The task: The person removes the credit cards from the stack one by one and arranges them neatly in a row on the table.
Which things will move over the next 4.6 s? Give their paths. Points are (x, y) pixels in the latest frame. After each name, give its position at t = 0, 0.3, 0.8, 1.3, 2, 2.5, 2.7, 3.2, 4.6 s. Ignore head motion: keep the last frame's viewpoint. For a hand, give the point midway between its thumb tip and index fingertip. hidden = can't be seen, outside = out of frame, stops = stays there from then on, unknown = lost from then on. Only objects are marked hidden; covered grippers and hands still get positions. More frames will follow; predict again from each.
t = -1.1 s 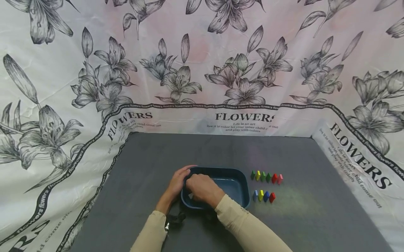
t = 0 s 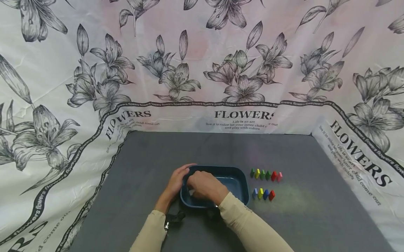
white domino block: (191, 193) (193, 191) (197, 185) (208, 178) (233, 167) (250, 164) (256, 165) (273, 170) (283, 192)
right hand: (196, 191) (197, 191) (200, 186) (210, 179) (235, 167) (251, 165) (258, 165) (273, 170) (283, 190)

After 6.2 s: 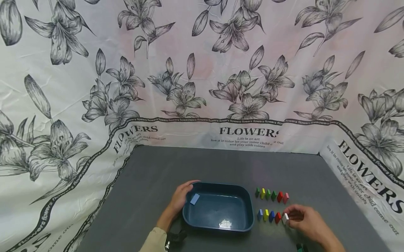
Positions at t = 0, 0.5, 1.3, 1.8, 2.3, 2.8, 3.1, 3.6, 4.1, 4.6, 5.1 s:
right hand: (286, 216) (287, 216) (296, 217) (299, 210) (292, 201) (280, 195) (273, 193) (263, 191) (253, 188) (242, 186) (232, 187)

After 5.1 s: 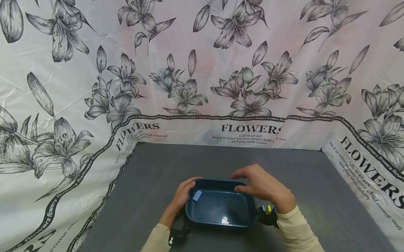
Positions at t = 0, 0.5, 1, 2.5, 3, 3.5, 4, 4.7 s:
right hand: (235, 184) (227, 185) (220, 187) (203, 194) (203, 196) stops

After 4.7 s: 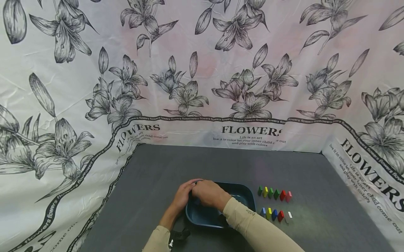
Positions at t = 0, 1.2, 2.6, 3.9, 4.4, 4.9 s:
light blue domino block: hidden (201, 199) (213, 183) (249, 172) (265, 173) (285, 181)
right hand: (201, 199) (206, 199) (215, 185) (252, 174) (267, 175) (286, 182)

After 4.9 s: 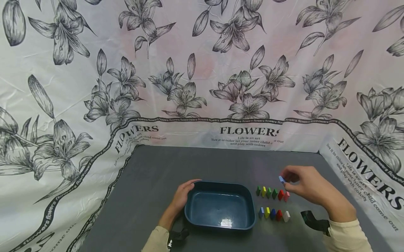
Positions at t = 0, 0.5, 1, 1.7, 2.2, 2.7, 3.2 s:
light blue domino block: (282, 181) (294, 192) (300, 204) (296, 214) (294, 218) stops
right hand: (283, 182) (295, 193) (300, 204) (297, 214) (295, 216) stops

